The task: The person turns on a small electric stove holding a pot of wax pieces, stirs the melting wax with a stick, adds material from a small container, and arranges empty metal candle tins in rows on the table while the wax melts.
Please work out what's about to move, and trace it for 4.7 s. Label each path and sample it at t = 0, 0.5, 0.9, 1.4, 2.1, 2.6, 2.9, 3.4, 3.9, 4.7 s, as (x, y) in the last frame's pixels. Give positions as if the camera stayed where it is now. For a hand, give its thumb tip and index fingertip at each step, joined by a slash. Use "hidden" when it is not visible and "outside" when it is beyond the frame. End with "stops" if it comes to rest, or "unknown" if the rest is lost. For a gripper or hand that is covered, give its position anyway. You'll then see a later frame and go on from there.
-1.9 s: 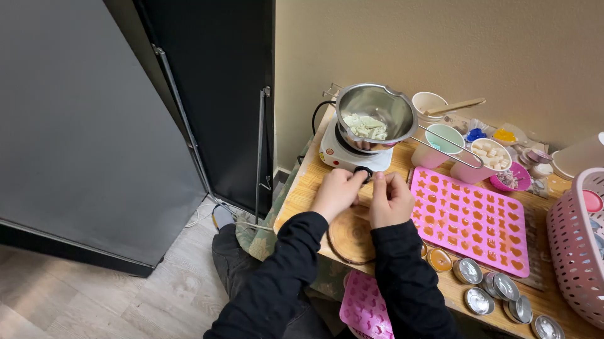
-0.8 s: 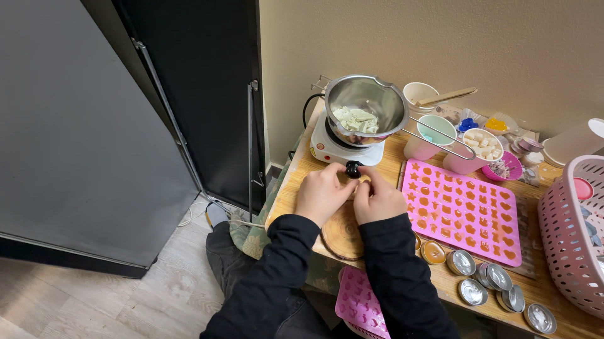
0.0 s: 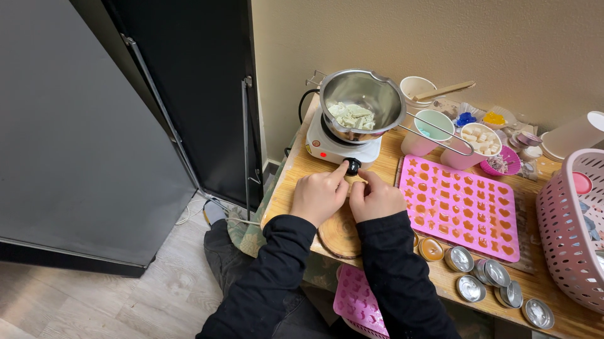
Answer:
wooden stirring stick: (444, 90) (444, 90) (444, 90) (444, 90) (444, 90) (444, 90) (444, 90) (444, 90) (450, 91) (460, 92)
black stove knob: (352, 166) (351, 165) (352, 166) (353, 165) (352, 164) (352, 164) (355, 166) (360, 169) (360, 171) (365, 176)
left hand: (342, 179)/(346, 163) (339, 175)/(341, 163) (339, 176)/(346, 161) (340, 176)/(349, 161) (338, 173)/(343, 162) (338, 174)/(342, 163) (341, 172)/(342, 164) (342, 170)/(342, 166) (356, 179)/(352, 183) (451, 162)/(454, 163)
right hand: (361, 180)/(360, 171) (361, 181)/(358, 166) (361, 181)/(359, 168) (360, 181)/(360, 170) (357, 181)/(358, 166) (355, 182)/(357, 164) (372, 188)/(372, 166) (443, 97)/(445, 86) (430, 99)/(435, 99) (484, 77)/(479, 81)

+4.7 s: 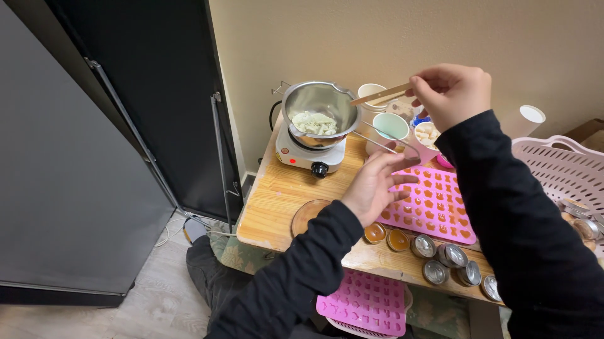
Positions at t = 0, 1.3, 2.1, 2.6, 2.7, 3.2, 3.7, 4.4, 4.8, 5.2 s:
steel melting pot with wire handle: (321, 114) (320, 115) (319, 117) (317, 118) (316, 118) (317, 111) (325, 96) (314, 113) (322, 110) (329, 109)
wooden stirring stick: (385, 93) (327, 120) (322, 129) (324, 119) (324, 116) (334, 114) (325, 79) (336, 59) (314, 72) (336, 33)
left hand: (396, 154)/(401, 155) (280, 152)/(303, 165) (275, 147)/(301, 160) (276, 149)/(304, 158) (276, 149)/(303, 157) (278, 150)/(307, 159) (276, 142)/(311, 166) (288, 174)/(284, 186) (306, 170)/(299, 184) (310, 166)/(301, 179)
right hand: (415, 78)/(413, 81) (347, 118)/(346, 119) (345, 124)/(342, 127) (350, 115)/(347, 118) (349, 110)/(347, 110) (360, 112)/(365, 112) (362, 121)/(357, 117) (355, 111)/(348, 109) (333, 113)/(338, 116) (353, 88)/(351, 88)

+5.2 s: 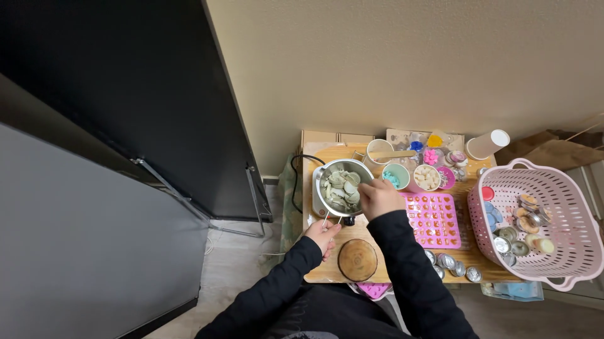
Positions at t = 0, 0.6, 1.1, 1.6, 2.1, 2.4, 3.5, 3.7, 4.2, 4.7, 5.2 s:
wooden stirring stick: (355, 186) (352, 193) (365, 170) (362, 202) (366, 175) (360, 188) (354, 178) (354, 186) (362, 185) (355, 184) (355, 182)
right hand: (362, 191)/(361, 190) (364, 195)/(364, 194) (376, 177)/(378, 179) (375, 203)/(371, 200) (378, 178)/(376, 177) (376, 188)/(374, 185) (366, 181)/(366, 180) (362, 187)/(360, 186) (372, 184)/(371, 185) (365, 187)/(364, 188) (365, 182)/(361, 182)

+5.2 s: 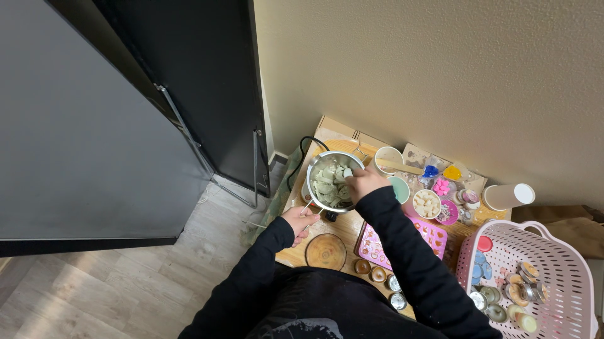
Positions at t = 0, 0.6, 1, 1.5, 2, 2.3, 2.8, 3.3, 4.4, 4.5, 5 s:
wooden stirring stick: (343, 182) (346, 178) (347, 183) (354, 176) (349, 203) (351, 191) (336, 200) (335, 201) (340, 193) (344, 188) (338, 197)
right hand: (353, 186)/(349, 185) (355, 184)/(349, 180) (355, 184)/(353, 181) (368, 185)/(367, 184) (360, 204)/(358, 201) (362, 196)/(362, 193) (345, 201)/(345, 200) (346, 203)/(348, 204) (353, 198)/(353, 197) (357, 194)/(357, 193) (347, 202)/(347, 200)

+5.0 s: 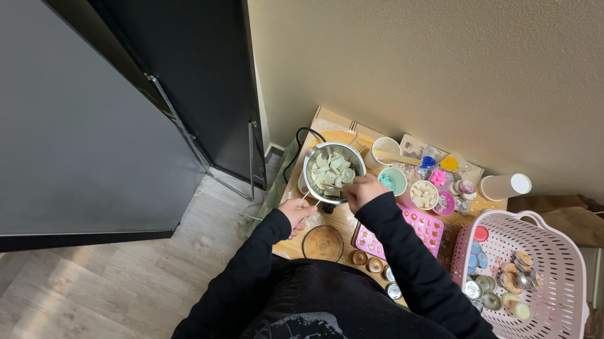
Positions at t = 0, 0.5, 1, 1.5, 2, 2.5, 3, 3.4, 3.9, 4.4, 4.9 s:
wooden stirring stick: (337, 188) (331, 188) (330, 190) (330, 188) (341, 186) (334, 187) (331, 189) (334, 187) (339, 184) (336, 171) (341, 175)
right hand: (346, 192)/(346, 191) (342, 194)/(341, 193) (342, 195)/(342, 195) (343, 195)/(342, 195) (352, 193)/(350, 193) (343, 193)/(342, 193) (344, 194)/(344, 197) (346, 192)/(346, 195) (348, 188)/(347, 190) (352, 182)/(350, 182) (347, 182)/(346, 181)

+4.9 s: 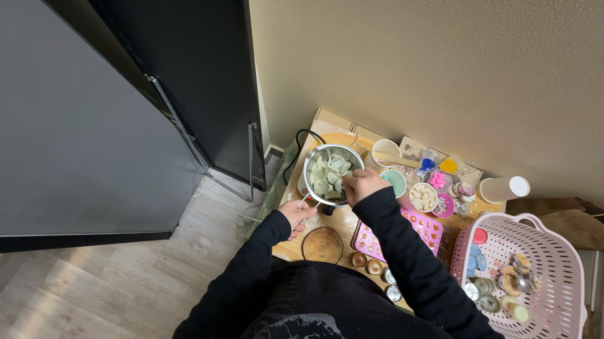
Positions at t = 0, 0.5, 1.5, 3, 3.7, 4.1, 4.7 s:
left hand: (315, 209)/(307, 217) (315, 208)/(307, 216) (316, 209)/(308, 217) (317, 209)/(308, 217) (316, 211)/(308, 219) (316, 211)/(309, 218) (336, 207)/(324, 169)
right hand: (347, 186)/(346, 185) (346, 190)/(346, 191) (347, 192)/(347, 195) (350, 192)/(344, 188) (352, 186)/(350, 182) (355, 176)/(356, 173) (356, 176)/(356, 173)

